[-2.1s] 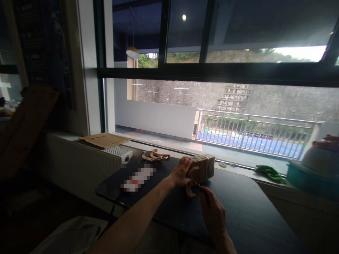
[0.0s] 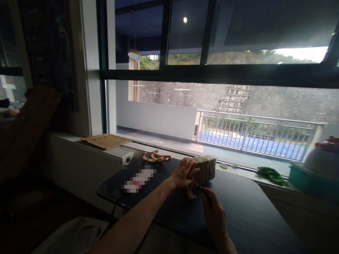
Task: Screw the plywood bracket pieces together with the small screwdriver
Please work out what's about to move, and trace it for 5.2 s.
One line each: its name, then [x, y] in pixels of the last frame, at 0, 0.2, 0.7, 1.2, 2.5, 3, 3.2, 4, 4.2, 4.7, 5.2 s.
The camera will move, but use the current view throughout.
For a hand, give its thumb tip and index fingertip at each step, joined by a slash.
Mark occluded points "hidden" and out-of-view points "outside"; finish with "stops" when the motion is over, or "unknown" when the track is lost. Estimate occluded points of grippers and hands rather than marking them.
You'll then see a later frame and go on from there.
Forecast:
layered brown block: [202, 170] [202, 170] [202, 170] [202, 169] [201, 170] [200, 180] [199, 187] [197, 189] [197, 189] [197, 196] [196, 196]
small dark-handled screwdriver: [205, 193] [203, 192] [203, 193] [205, 192] [205, 191] [197, 204] [196, 215] [190, 215] [188, 216] [190, 226] [191, 224]
left hand: [191, 181]/[197, 164] [191, 182]/[197, 164] [191, 181]/[197, 164] [191, 182]/[197, 164] [191, 183]/[198, 164] [184, 197]/[193, 173] [181, 204]/[191, 178] [182, 205]/[191, 180] [182, 205]/[191, 181] [179, 212]/[189, 185] [179, 213]/[188, 185]
right hand: [203, 197]/[203, 190] [203, 197]/[203, 189] [203, 197]/[203, 190] [204, 196]/[203, 190] [204, 193]/[202, 188] [199, 209]/[194, 199] [197, 218]/[192, 208] [192, 222]/[188, 211] [192, 223]/[187, 211] [192, 231]/[186, 215] [192, 227]/[188, 213]

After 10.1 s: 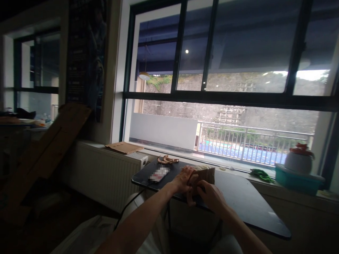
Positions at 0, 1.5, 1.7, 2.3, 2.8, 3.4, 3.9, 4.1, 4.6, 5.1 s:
small dark-handled screwdriver: [199, 187] [198, 188] [199, 189] [199, 188] [197, 194] stops
right hand: [199, 188]/[197, 188] [198, 188]/[197, 187] [199, 190]/[197, 186] [200, 190]/[197, 189] [198, 194]/[194, 190] stops

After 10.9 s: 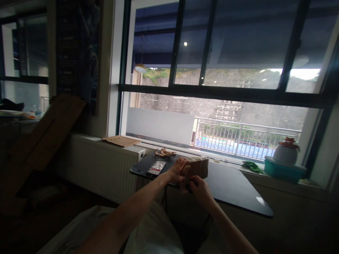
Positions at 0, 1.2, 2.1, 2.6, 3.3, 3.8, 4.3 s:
layered brown block: [197, 169] [196, 169] [198, 168] [205, 171] [204, 171] [203, 172] [205, 175]
small dark-handled screwdriver: [192, 183] [190, 181] [198, 177] [201, 182] [200, 183] [200, 184] [200, 188]
left hand: [184, 178]/[190, 162] [184, 178]/[190, 162] [189, 179]/[193, 160] [191, 185]/[197, 164] stops
right hand: [192, 182]/[190, 179] [189, 181]/[187, 179] [199, 178]/[195, 174] [200, 182]/[196, 180] [199, 183]/[196, 180] [199, 184]/[196, 181] [199, 187]/[196, 185]

